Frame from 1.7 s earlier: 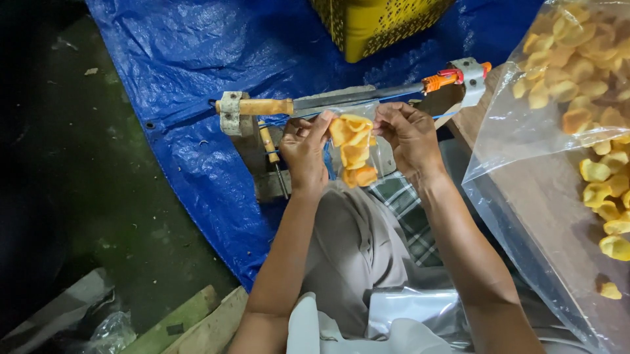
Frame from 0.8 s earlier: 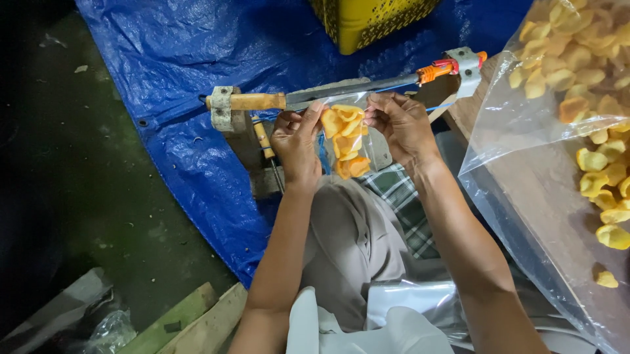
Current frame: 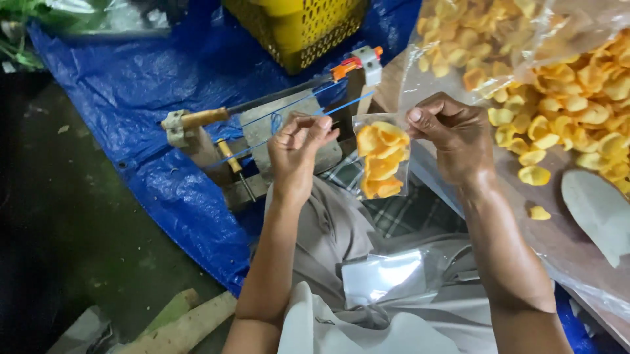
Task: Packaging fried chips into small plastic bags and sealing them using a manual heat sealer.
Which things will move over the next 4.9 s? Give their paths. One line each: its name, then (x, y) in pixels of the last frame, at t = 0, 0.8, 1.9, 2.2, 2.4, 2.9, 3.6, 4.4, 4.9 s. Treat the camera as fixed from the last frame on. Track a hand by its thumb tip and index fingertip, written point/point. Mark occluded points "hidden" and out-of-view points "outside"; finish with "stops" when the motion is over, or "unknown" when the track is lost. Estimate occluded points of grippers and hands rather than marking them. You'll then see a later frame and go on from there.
small clear plastic chip bag: hidden hidden (455, 263) (430, 275) (483, 268) (591, 308) (591, 308) (545, 281) (549, 266)
left hand: (342, 125)/(340, 122) (411, 257)/(417, 249) (458, 277)/(447, 251) (426, 281)/(425, 279) (438, 282)/(436, 278) (427, 278)/(424, 277) (425, 276)/(431, 275) (508, 278)/(504, 276) (512, 243)/(505, 242)
right hand: (408, 112)/(414, 123) outside (457, 274)/(461, 266) (441, 288)/(449, 274) (508, 277)/(508, 273) outside outside (599, 288)/(597, 293) (621, 281)/(609, 289)

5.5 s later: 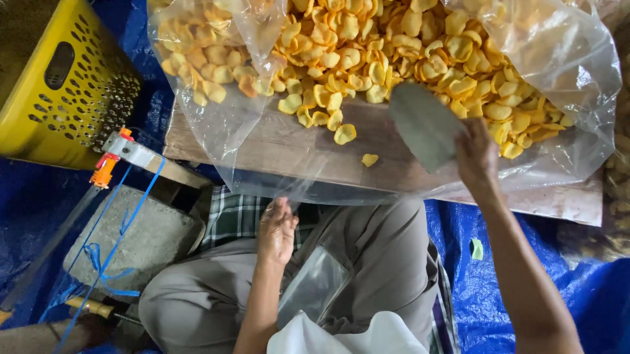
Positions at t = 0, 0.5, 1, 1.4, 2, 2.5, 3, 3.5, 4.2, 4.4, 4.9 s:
small clear plastic chip bag: (297, 187) (315, 179) (333, 121) (352, 104) (345, 99) (290, 152) (288, 126) (350, 91) (368, 76) (369, 77) (361, 83)
gray plastic scoop: (427, 126) (411, 105) (424, 73) (460, 33) (459, 19) (378, 142) (372, 80) (445, 22) outside outside (442, 5)
left hand: (281, 202)/(282, 200) (300, 196)/(307, 187) (314, 144)/(320, 140) (334, 119)/(342, 111) (336, 134)/(335, 122) (280, 170)/(285, 163) (275, 143)/(283, 139) (320, 119)/(325, 115) (338, 102)/(355, 94) stops
right hand: (455, 139)/(458, 130) (426, 120)/(439, 107) (454, 83)/(447, 73) (507, 17)/(498, 3) outside (410, 139)/(403, 135) (395, 85)/(399, 83) outside outside outside outside

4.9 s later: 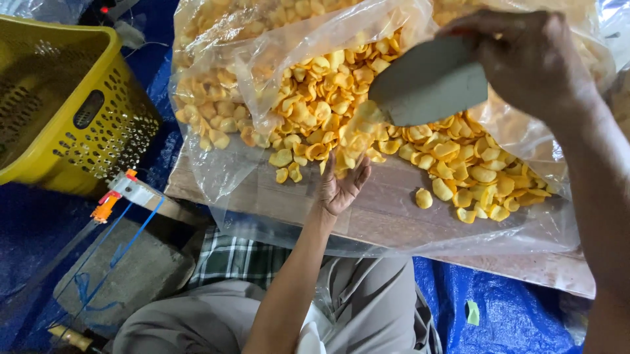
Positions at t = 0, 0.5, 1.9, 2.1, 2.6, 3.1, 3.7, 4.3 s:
small clear plastic chip bag: (356, 141) (341, 143) (203, 232) (177, 244) (128, 260) (132, 263) (133, 258) (149, 265)
gray plastic scoop: (429, 81) (373, 164) stops
left hand: (332, 156)/(354, 147) (325, 156)/(332, 138) (148, 214)/(166, 218) (123, 230)/(121, 225) (97, 267)/(91, 264) (90, 265)/(88, 284) (91, 260)/(89, 278) (131, 249)/(129, 246)
right hand: (487, 30)/(460, 23) (422, 120)/(420, 104) (196, 191)/(200, 200) (173, 200)/(176, 195) (136, 236)/(130, 235) (130, 228)/(135, 228) (130, 223)/(134, 222) (134, 238)/(139, 231)

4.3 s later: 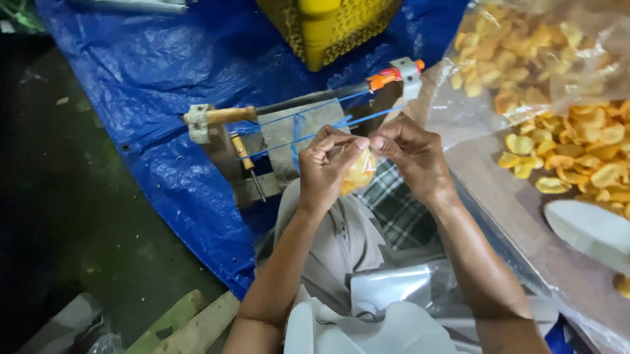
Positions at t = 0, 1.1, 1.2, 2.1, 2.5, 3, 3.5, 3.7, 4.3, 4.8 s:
small clear plastic chip bag: (358, 169) outside outside hidden hidden hidden hidden hidden hidden hidden
small clear plastic chip bag: hidden (423, 271) (425, 274) (493, 284) (512, 269) (474, 226) (444, 195) (447, 197) (525, 177) (561, 185)
gray plastic scoop: (593, 233) (593, 233) (593, 233) (593, 233) (593, 233) (593, 233) (564, 260) (599, 235) outside outside
left hand: (366, 146)/(362, 141) (415, 288)/(420, 281) (422, 283)/(432, 277) (458, 273)/(457, 269) (481, 256)/(476, 253) (462, 215)/(461, 209) (425, 202)/(429, 201) (430, 202)/(435, 201) (493, 182)/(498, 181) (525, 181)/(529, 179)
right hand: (374, 138)/(377, 133) (451, 255)/(444, 248) (438, 280)/(444, 264) (545, 292)/(531, 296) (560, 281)/(543, 290) (604, 232)/outside (623, 270)/outside (626, 252)/outside outside outside

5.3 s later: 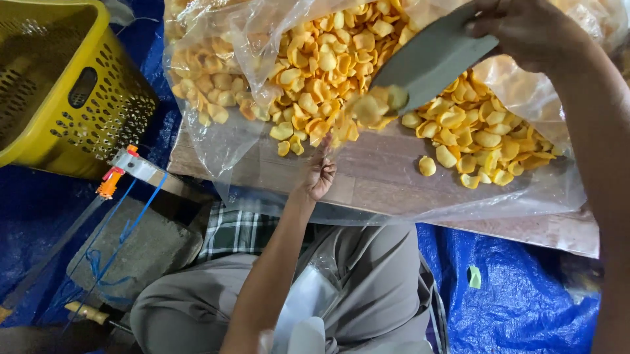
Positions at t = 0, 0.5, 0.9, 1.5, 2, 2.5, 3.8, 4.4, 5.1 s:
small clear plastic chip bag: (348, 126) (369, 161) (355, 154) (331, 139) (317, 130) (342, 124) (355, 122) (333, 134) (323, 142)
gray plastic scoop: (433, 62) (432, 81) (465, 113) (414, 128) (394, 95) (443, 59) (411, 46) (401, 168) (389, 129)
left hand: (326, 150)/(329, 137) (342, 160)/(357, 157) (363, 169)/(358, 135) (350, 152)/(331, 134) (337, 138)/(321, 129) (348, 142)/(333, 114) (359, 145)/(346, 120) (352, 149)/(334, 122) (346, 159)/(315, 126)
right hand: (475, 26)/(464, 16) (454, 32)/(436, 25) (532, 106)/(526, 99) (448, 141)/(447, 135) (425, 109)/(427, 96) (493, 37)/(483, 18) (461, 22)/(463, 29) (442, 168)/(441, 158) (426, 138)/(430, 132)

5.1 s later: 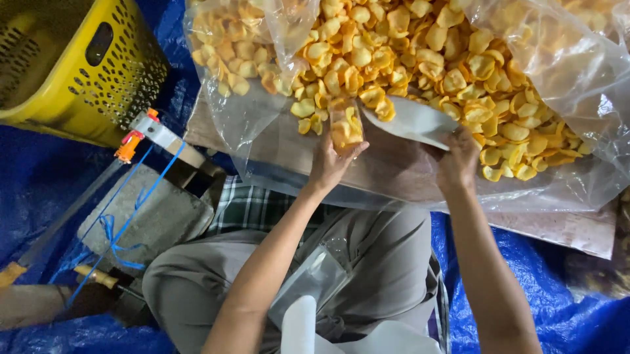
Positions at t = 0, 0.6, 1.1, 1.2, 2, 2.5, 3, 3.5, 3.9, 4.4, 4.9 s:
small clear plastic chip bag: (345, 128) (368, 124) (370, 131) (378, 135) (341, 170) (272, 182) (218, 214) (169, 242) (149, 242) (156, 245) (187, 224)
gray plastic scoop: (411, 121) (477, 103) (416, 138) stops
left hand: (368, 148)/(338, 111) (374, 144)/(359, 113) (385, 156)/(369, 116) (391, 160)/(378, 121) (333, 142)/(338, 135) (237, 158)/(248, 156) (175, 185)/(183, 187) (116, 220)/(115, 211) (124, 223)/(127, 217) (116, 224)/(132, 220) (196, 225)/(181, 196)
right hand: (448, 133)/(452, 127) (529, 105)/(531, 85) (458, 138)/(464, 120) (439, 129)/(444, 113) (355, 137)/(348, 142) (293, 148)/(291, 156) (221, 176)/(225, 183) (181, 188)/(171, 189) (162, 208)/(142, 212) (176, 209)/(144, 220) (194, 178)/(186, 171)

